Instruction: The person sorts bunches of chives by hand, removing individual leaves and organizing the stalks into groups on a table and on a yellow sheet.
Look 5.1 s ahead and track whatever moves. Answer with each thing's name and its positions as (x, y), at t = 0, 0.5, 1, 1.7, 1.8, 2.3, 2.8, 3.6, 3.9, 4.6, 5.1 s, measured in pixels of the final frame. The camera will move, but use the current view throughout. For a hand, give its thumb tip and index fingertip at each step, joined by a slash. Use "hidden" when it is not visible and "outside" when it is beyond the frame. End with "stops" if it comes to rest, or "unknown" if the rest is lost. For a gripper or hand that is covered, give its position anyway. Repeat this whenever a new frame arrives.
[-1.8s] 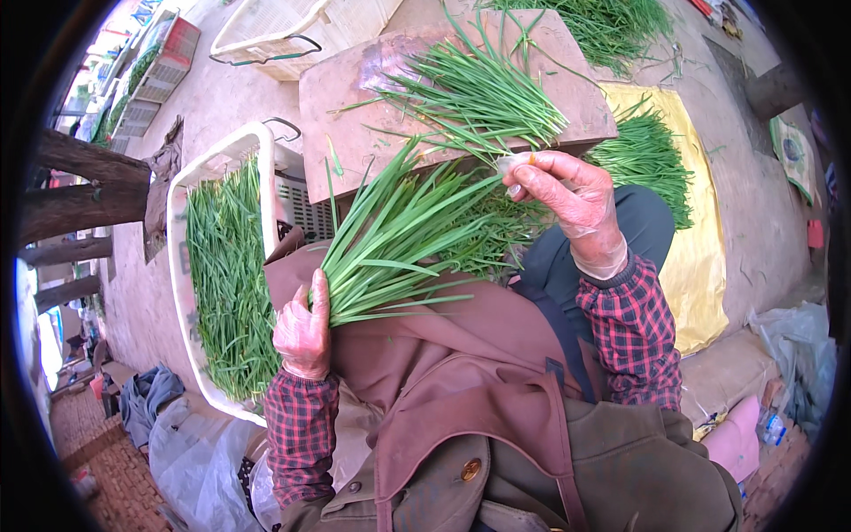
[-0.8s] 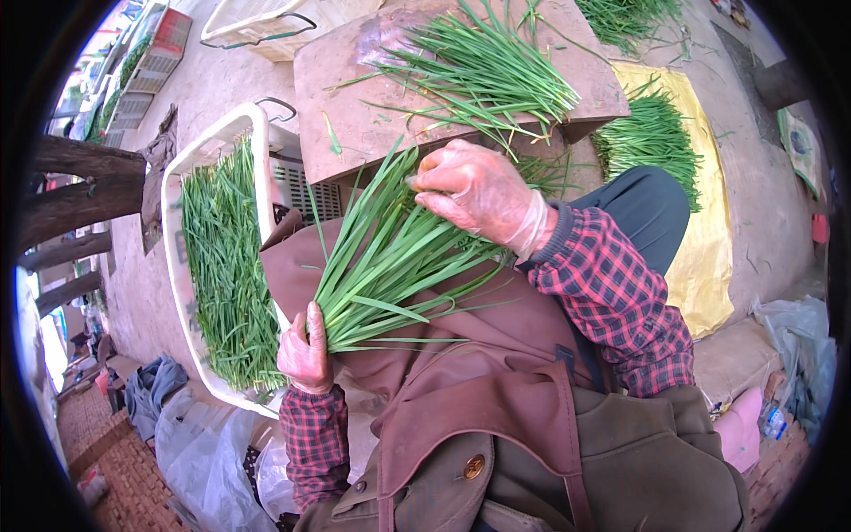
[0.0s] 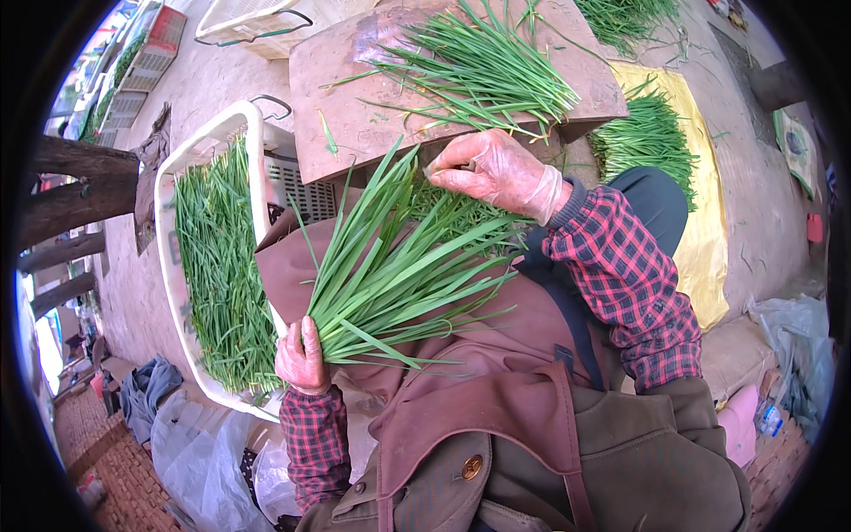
bunch of green chives: (383, 277) (384, 279) (384, 277) (385, 280) (383, 279) (370, 251) (382, 235) (390, 263) (388, 268) (388, 260) (381, 263)
left hand: (309, 328)/(304, 315) (309, 331)/(302, 316) (310, 330)/(305, 316) (309, 331)/(303, 318) (312, 330)/(308, 316) (298, 319)/(290, 292) (326, 331)/(317, 308) (381, 363)/(379, 350) (381, 364)/(380, 351) (382, 357)/(385, 345) (379, 358)/(384, 344)
right hand: (446, 178)/(438, 173) (405, 228)/(404, 217) (444, 151)/(442, 164) (402, 212)/(396, 215) (405, 200)/(402, 205) (491, 121)/(486, 116) (515, 115)/(504, 104) (448, 204)/(438, 187) (420, 223)/(417, 211) (473, 181)/(463, 174) (439, 235)/(428, 224)

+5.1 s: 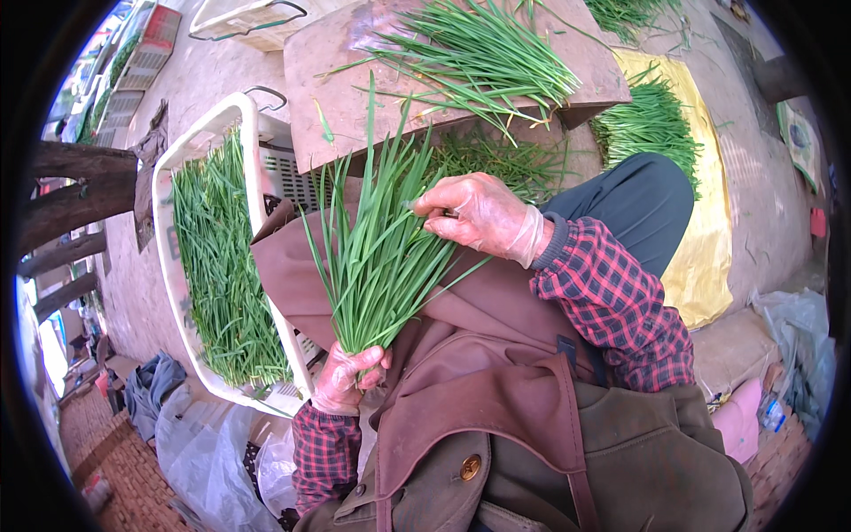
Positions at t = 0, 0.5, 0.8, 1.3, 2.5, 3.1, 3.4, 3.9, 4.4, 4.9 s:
bunch of green chives: (379, 253) (375, 256) (373, 254) (376, 252) (382, 258) (383, 259) (382, 260) (380, 247) (373, 248) (358, 240)
left hand: (377, 349)/(383, 335) (378, 349)/(383, 333) (378, 348)/(385, 332) (383, 345)/(389, 332) (381, 347)/(388, 334) (384, 345)/(389, 333) (384, 345)/(389, 333) (379, 347)/(384, 333) (376, 345)/(380, 331) (362, 342)/(368, 323)
right hand: (438, 222)/(426, 212) (417, 235)/(420, 232) (411, 228)/(416, 221) (424, 208)/(423, 204) (400, 198)/(385, 189) (393, 186)/(397, 182) (379, 208)/(390, 201) (454, 144)/(449, 124) (418, 154)/(417, 153) (453, 186)/(443, 175)

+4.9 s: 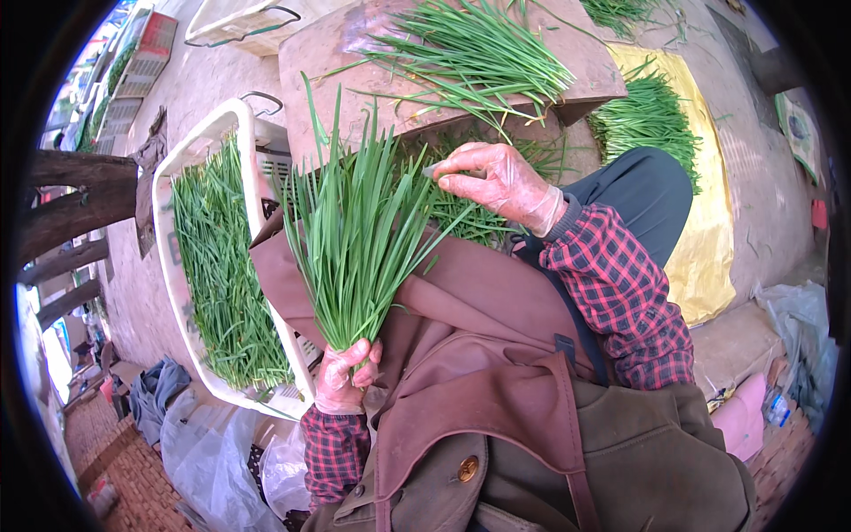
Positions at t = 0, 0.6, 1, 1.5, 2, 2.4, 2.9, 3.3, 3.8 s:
left hand: (361, 343)/(366, 324) (361, 343)/(365, 325) (361, 344)/(365, 324) (356, 358)/(362, 337) (364, 360)/(372, 340) (366, 358)/(372, 334) (354, 372)/(361, 351) (359, 371)/(367, 349) (366, 337)/(374, 314)
right hand: (446, 186)/(436, 175) (432, 222)/(425, 213) (430, 232)/(434, 228) (446, 166)/(437, 160) (435, 184)/(447, 194) (457, 155)/(460, 159) (461, 156)/(474, 169) (413, 222)/(438, 218) (421, 221)/(393, 187)

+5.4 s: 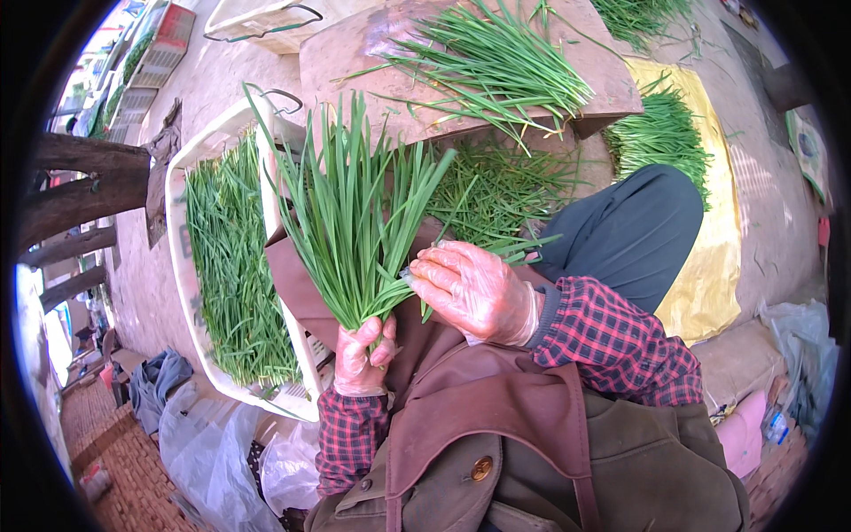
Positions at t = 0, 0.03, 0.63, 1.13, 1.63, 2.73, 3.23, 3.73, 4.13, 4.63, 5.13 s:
bunch of green chives: (355, 229) (355, 229) (369, 226) (373, 229) (369, 235) (373, 246) (376, 246) (346, 228) (327, 190) (383, 254) (391, 265)
left hand: (371, 320)/(379, 299) (372, 319)/(379, 299) (398, 310)/(395, 304) (403, 317)/(400, 310) (398, 321)/(401, 315) (394, 334)/(395, 332) (393, 333)/(395, 332) (335, 315)/(328, 304) (260, 266)/(258, 226) (299, 309)/(296, 287) (306, 317)/(303, 295)
right hand: (443, 306)/(421, 276) (444, 307)/(422, 276) (412, 271)/(417, 255) (420, 241)/(425, 245) (443, 201)/(437, 208) (432, 222)/(422, 205) (435, 234)/(429, 226) (491, 160)/(488, 159) (497, 170)/(492, 164) (520, 142)/(517, 139) (456, 221)/(469, 216)

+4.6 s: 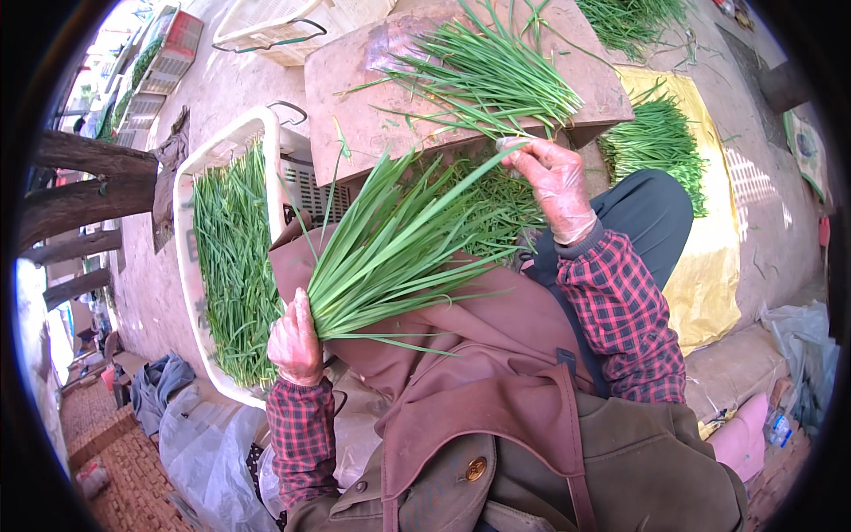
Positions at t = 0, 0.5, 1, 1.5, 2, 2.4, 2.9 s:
bunch of green chives: (380, 259) (388, 270) (386, 276) (379, 281) (381, 285) (362, 275) (249, 203)
single chive leaf: hidden hidden hidden hidden (419, 222) (456, 180) (512, 218)
left hand: (300, 311)/(297, 289) (306, 318)/(304, 297) (306, 322)/(303, 303) (299, 327)/(296, 310) (301, 329)/(297, 311) (291, 325)/(282, 307) (288, 291)/(285, 288)
right hand: (509, 151)/(507, 148) (448, 227)/(461, 222) (508, 151)/(505, 159) (492, 162)/(491, 155) (431, 231)/(437, 236) (504, 140)/(502, 158) (551, 99)/(547, 114)

